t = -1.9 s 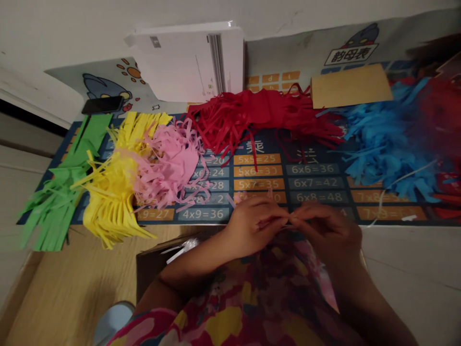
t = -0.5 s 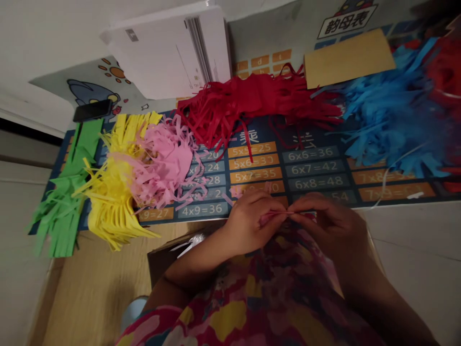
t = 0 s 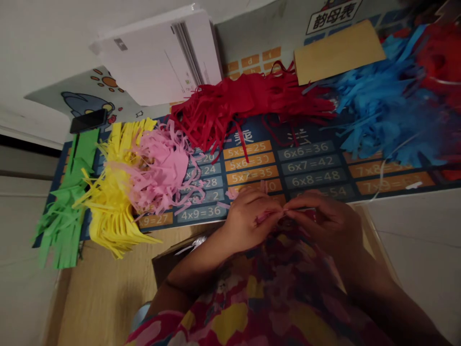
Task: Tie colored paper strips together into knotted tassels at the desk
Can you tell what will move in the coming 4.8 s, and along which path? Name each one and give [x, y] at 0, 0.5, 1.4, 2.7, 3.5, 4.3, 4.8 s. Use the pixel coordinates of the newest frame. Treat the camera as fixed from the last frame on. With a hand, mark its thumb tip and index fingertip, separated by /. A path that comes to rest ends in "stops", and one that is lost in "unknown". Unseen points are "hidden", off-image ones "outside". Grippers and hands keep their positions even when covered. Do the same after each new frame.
pink paper tassel: [262, 211] [254, 201] [249, 207] [254, 213] [257, 211] stops
left hand: [285, 213]/[283, 213] [288, 221]/[288, 214] [275, 226]/[277, 226] [278, 226]/[275, 224] [279, 228]/[281, 226] [281, 227]/[278, 226] [282, 230]/[281, 230]
right hand: [287, 210]/[286, 209] [285, 215]/[289, 217] [278, 227]/[282, 225] [276, 220]/[280, 224] [280, 225]/[284, 227] [277, 224]/[281, 227] [280, 227]/[286, 231]

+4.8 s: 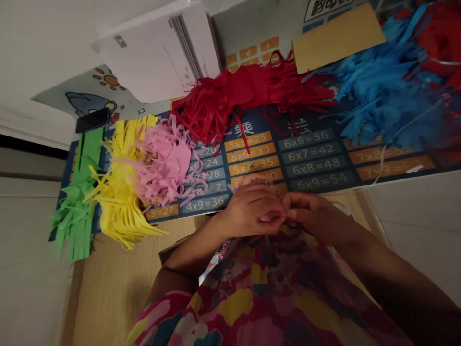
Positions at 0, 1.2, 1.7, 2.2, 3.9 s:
pink paper tassel: [259, 200] [245, 186] [249, 184] [249, 185] [245, 220]
left hand: [282, 214]/[281, 215] [277, 209]/[281, 209] [277, 212]/[280, 209] [279, 209]/[281, 207] [250, 184]/[245, 178]
right hand: [280, 212]/[286, 217] [286, 203]/[286, 206] [286, 205]/[285, 207] [288, 205]/[286, 207] [405, 96]/[392, 103]

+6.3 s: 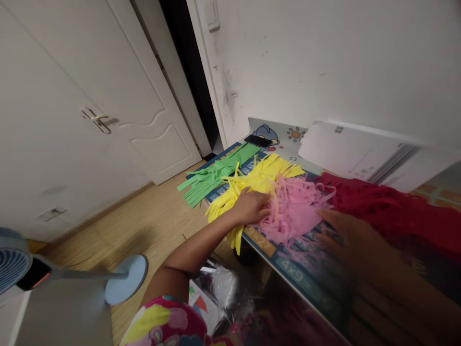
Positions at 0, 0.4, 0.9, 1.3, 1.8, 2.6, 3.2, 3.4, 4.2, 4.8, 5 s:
yellow fringed paper sheet: [251, 186] [251, 186] [251, 186] [253, 185] [252, 185] [240, 157] [359, 189] [410, 246] [411, 297] [408, 302] [403, 299]
left hand: [271, 211]/[271, 200] [255, 207]/[253, 195] [253, 196]/[252, 193] [256, 195]/[255, 197] [250, 185]/[251, 184] [236, 132]/[234, 134] [383, 205]/[390, 212] [429, 280]/[445, 296] outside outside/[420, 344] [397, 332]/[409, 329]
right hand: [310, 224]/[310, 209] [274, 220]/[274, 215] [281, 214]/[282, 215] [284, 219]/[284, 220] [254, 211]/[252, 199] [243, 214]/[255, 205] [326, 226]/[322, 208] [398, 259]/[377, 242] outside/[446, 336] outside outside

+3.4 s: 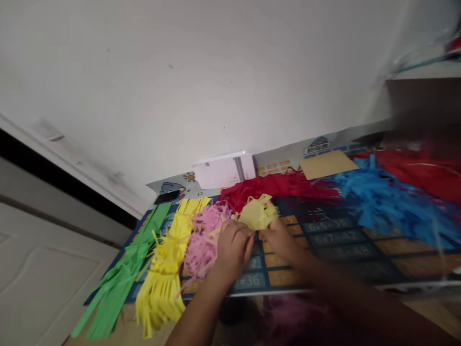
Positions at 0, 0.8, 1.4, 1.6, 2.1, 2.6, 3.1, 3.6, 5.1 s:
yellow fringed paper sheet: [256, 214] [282, 236] [286, 239] [284, 239] [283, 228] [292, 236] [294, 243] [298, 241] [297, 240]
left hand: [251, 232]/[254, 235] [306, 264]/[306, 246] [297, 264]/[298, 258] [290, 263]/[292, 254] [270, 221]/[271, 222] [289, 259]/[296, 254] [303, 265]/[307, 266] [282, 239]/[280, 240] [283, 244]/[284, 244]
right hand: [257, 225]/[249, 223] [310, 257]/[297, 243] [325, 248]/[319, 240] [319, 253]/[313, 250] [253, 279]/[243, 257] [306, 235]/[295, 223] [327, 272]/[314, 258] [307, 231]/[309, 234] [315, 248]/[303, 238]

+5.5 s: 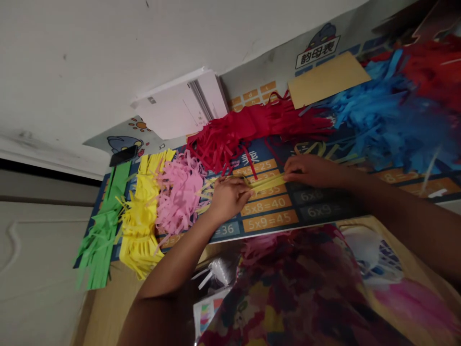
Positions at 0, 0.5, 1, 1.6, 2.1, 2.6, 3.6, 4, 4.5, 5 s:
left hand: [251, 191]/[250, 195] [251, 186]/[246, 193] [255, 192]/[258, 191] [254, 188]/[252, 190] [250, 186]/[248, 189] [249, 186]/[247, 189] [260, 184]/[258, 185] [250, 189]/[252, 191] [252, 187]/[250, 187] [263, 192]/[264, 189]
right hand: [283, 178]/[287, 182] [281, 175]/[288, 179] [280, 180]/[279, 181] [275, 182]/[277, 183] [278, 176]/[284, 178] [279, 176]/[287, 179] [268, 178]/[271, 183] [286, 179]/[289, 181] [285, 176]/[290, 179] [271, 182]/[272, 187]

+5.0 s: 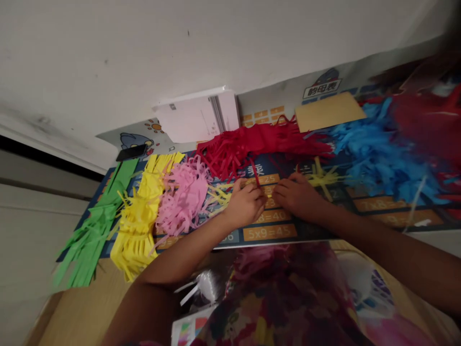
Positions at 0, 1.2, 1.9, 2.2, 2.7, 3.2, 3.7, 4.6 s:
yellow fringed paper sheet: [269, 195] [292, 253] [267, 254] [267, 254] [267, 250] [264, 242] [266, 234] [262, 230]
left hand: [266, 202]/[267, 200] [299, 243]/[302, 243] [275, 226]/[275, 229] [276, 222]/[280, 229] [280, 217]/[282, 219] [281, 224]/[283, 224] [280, 231]/[284, 227] [287, 240]/[290, 240]
right hand: [274, 193]/[274, 198] [298, 243]/[303, 247] [338, 154]/[332, 153] [334, 160]/[331, 157] [289, 218]/[291, 214] [287, 222]/[289, 221] [286, 230]/[286, 223] [293, 236]/[290, 238]

